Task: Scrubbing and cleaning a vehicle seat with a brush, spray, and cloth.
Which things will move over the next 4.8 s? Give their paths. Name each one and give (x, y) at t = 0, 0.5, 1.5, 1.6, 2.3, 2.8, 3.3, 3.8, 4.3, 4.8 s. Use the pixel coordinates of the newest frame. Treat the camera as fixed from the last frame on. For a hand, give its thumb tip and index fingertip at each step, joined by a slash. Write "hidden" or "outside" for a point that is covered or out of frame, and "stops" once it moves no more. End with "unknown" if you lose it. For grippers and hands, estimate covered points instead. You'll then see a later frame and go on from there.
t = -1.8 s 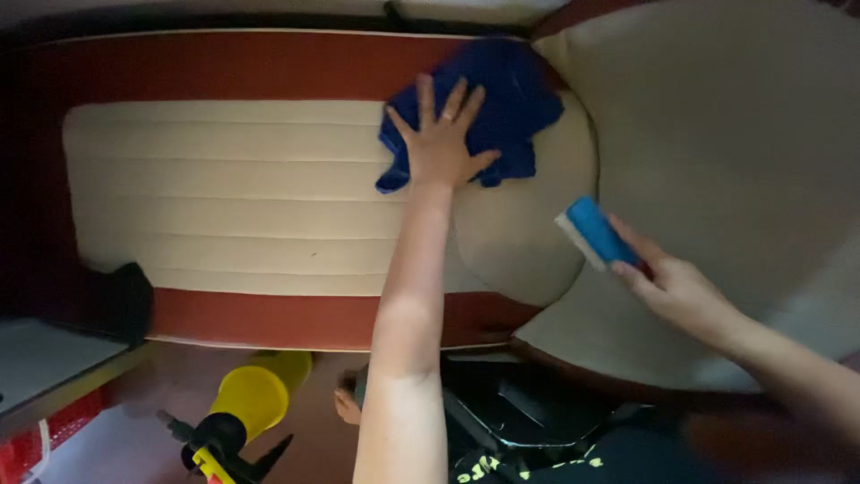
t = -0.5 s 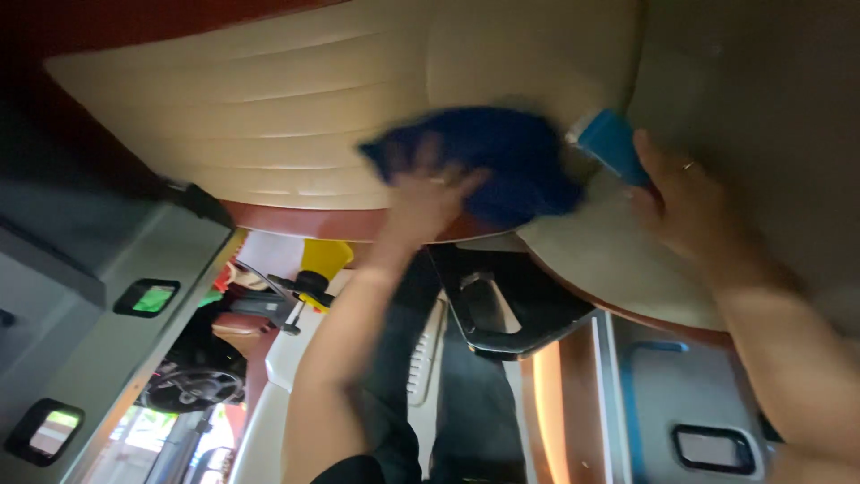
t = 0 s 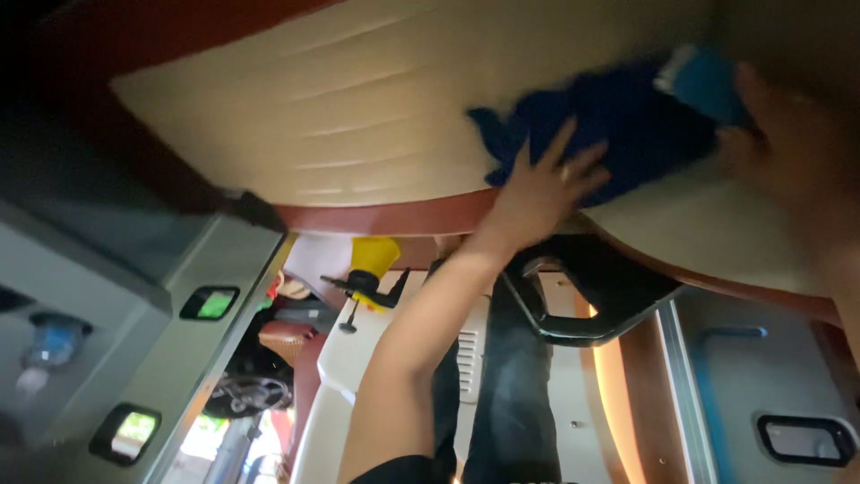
dark blue cloth: (605, 134) (578, 120) stops
blue scrub brush with red handle: (709, 83) (733, 63) (731, 15) (764, 17) (715, 9) stops
yellow pump spray bottle: (371, 265) (371, 265) (355, 284) (356, 255) (592, 119) (633, 158) (623, 200) (709, 421) (634, 339) (673, 351)
left hand: (567, 196)/(607, 172) (381, 308)/(332, 312) (313, 407)/(312, 395) (296, 420)/(294, 404) (520, 223)/(522, 223) (581, 240)/(577, 246) (679, 223)/(623, 218) outside/(754, 450) (674, 395)/(689, 374) (848, 101)/(849, 54)
right hand: (730, 135)/(752, 73) (747, 110)/(760, 66) (765, 77)/(791, 5) (776, 61)/(810, 21) (539, 216)/(559, 179) (606, 297)/(621, 277) (670, 333)/(656, 334) (631, 378)/(641, 341) (706, 401)/(676, 350) (648, 404)/(626, 358)

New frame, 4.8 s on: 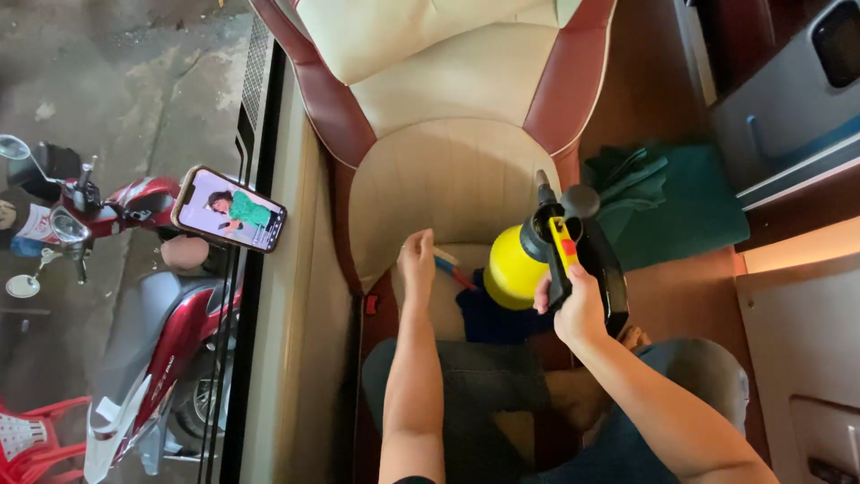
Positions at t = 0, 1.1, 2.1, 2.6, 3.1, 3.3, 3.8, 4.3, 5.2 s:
blue scrub brush with red handle: (450, 268) (450, 268) (450, 268) (438, 264) (452, 282) (433, 281) (429, 275) (442, 287) (457, 206)
yellow pump spray bottle: (527, 259) (490, 287) (515, 327) (625, 333) (693, 291) (716, 276) (677, 303) (670, 308) (670, 308)
left hand: (428, 232)/(427, 232) (342, 272)/(361, 254) (412, 298)/(410, 295) (448, 267)/(450, 260) (442, 273)/(435, 266) (465, 278)/(452, 290) (454, 282)/(457, 290) (469, 289)/(471, 295) (398, 247)/(400, 259)
right hand: (578, 264)/(549, 281) (527, 312)/(512, 334) (560, 329)/(547, 362) (809, 379)/(716, 400) unknown

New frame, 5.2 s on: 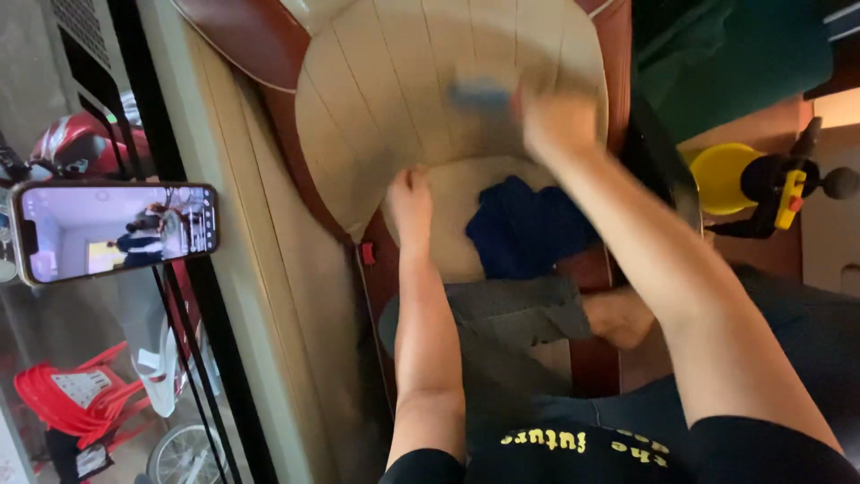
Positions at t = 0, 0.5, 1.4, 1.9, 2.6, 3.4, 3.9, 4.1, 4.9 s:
blue scrub brush with red handle: (486, 97) outside (378, 106) (551, 106) outside outside outside outside outside
left hand: (420, 168)/(423, 180) (336, 183)/(348, 169) (299, 210)/(334, 192) (321, 179)/(358, 171) (365, 141)/(397, 148) (377, 135)/(408, 147) (393, 134)/(419, 146) (430, 126)/(441, 133) (491, 144)/(478, 149)
right hand: (526, 113)/(541, 115) (466, 27)/(482, 38) (419, 133)/(428, 129) (531, 132)/(524, 138) outside outside outside outside outside

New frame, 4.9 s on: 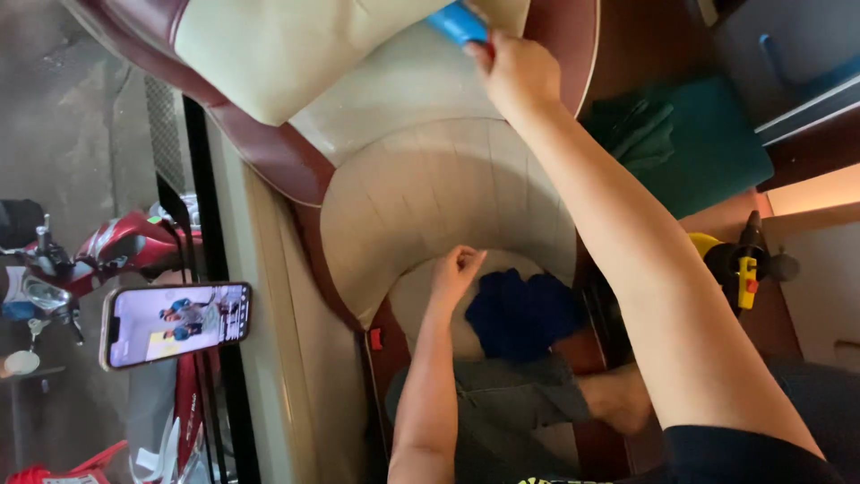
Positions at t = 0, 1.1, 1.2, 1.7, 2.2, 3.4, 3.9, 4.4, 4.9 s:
blue scrub brush with red handle: (461, 26) (485, 130) (506, 65) (461, 28) (401, 78) (373, 173) (504, 176) (552, 145) (547, 166)
left hand: (484, 255)/(474, 258) (459, 235)/(459, 243) (458, 236)/(457, 245) (460, 237)/(461, 244) (461, 237)/(461, 245) (442, 236)/(452, 244) (446, 238)/(456, 250) (457, 243)/(461, 257) (472, 250)/(473, 261)
right hand: (480, 48)/(500, 52) (503, 134)/(528, 131) (515, 102)/(542, 104) (471, 59)/(495, 63) (425, 92)/(449, 99) (388, 177)/(404, 169) (526, 177)/(548, 172) (573, 148)/(605, 137) (564, 185)/(589, 183)

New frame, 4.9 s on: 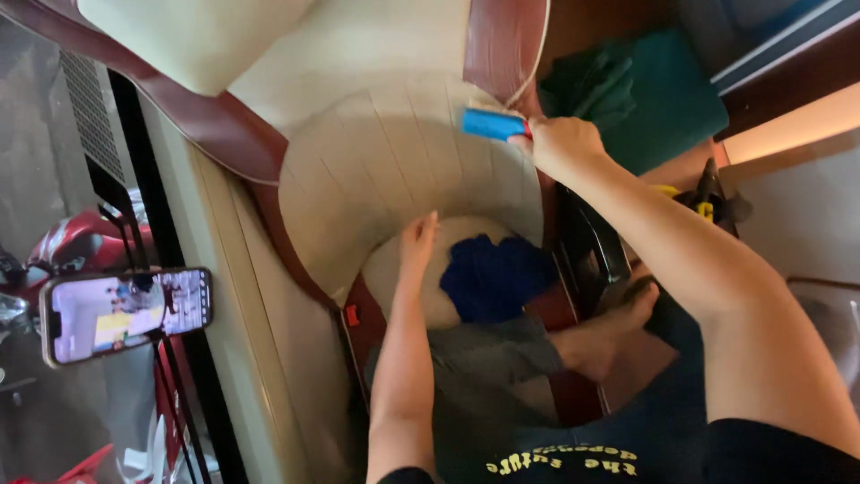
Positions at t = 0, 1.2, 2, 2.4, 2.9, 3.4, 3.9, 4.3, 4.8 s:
blue scrub brush with red handle: (496, 125) (503, 169) (513, 135) (501, 100) (512, 93) (529, 226) (486, 206) (502, 200) (456, 159)
left hand: (432, 217)/(435, 228) (525, 185)/(515, 198) (529, 155)/(508, 167) (521, 137)/(487, 143) (525, 130)/(494, 134) (547, 232)/(544, 250) (514, 207)/(530, 217) (522, 207)/(533, 222) (494, 165)/(491, 178)
right hand: (513, 144)/(538, 140) (566, 220)/(562, 210) (580, 208)/(570, 169) (584, 205)/(573, 168) (589, 205)/(575, 175) (598, 210)/(581, 188) (598, 205)/(581, 194) stops

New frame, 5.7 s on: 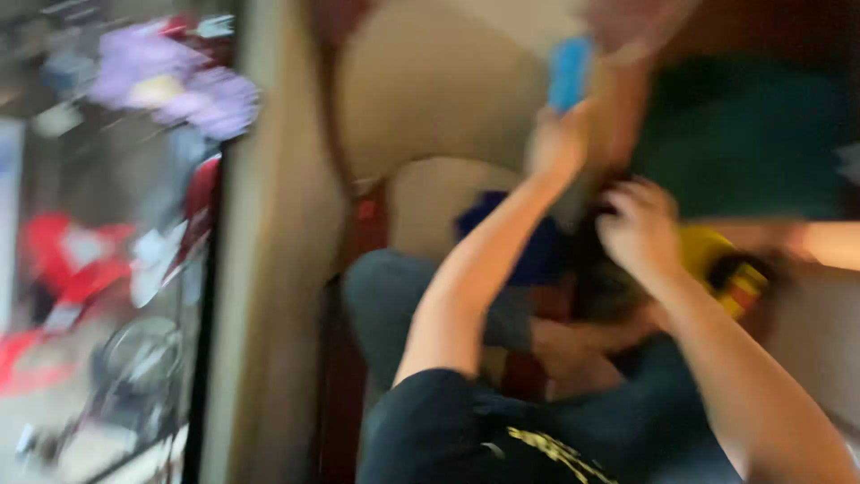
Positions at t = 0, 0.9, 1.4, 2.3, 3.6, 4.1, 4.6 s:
blue scrub brush with red handle: (570, 74) (569, 127) (561, 96) (514, 92) (513, 91) (496, 159) (498, 169)
left hand: (587, 110)/(570, 122) (570, 145)/(544, 146) (559, 121)/(533, 123) (528, 122)/(508, 129) (425, 119)/(437, 116) (419, 121)/(429, 117) (432, 129)/(442, 129)
right hand: (613, 216)/(608, 202) (612, 212)/(606, 201) (612, 218)/(608, 205) (591, 200)/(591, 158) (527, 123)/(542, 89) (509, 180)/(499, 163) (512, 195)/(502, 168)

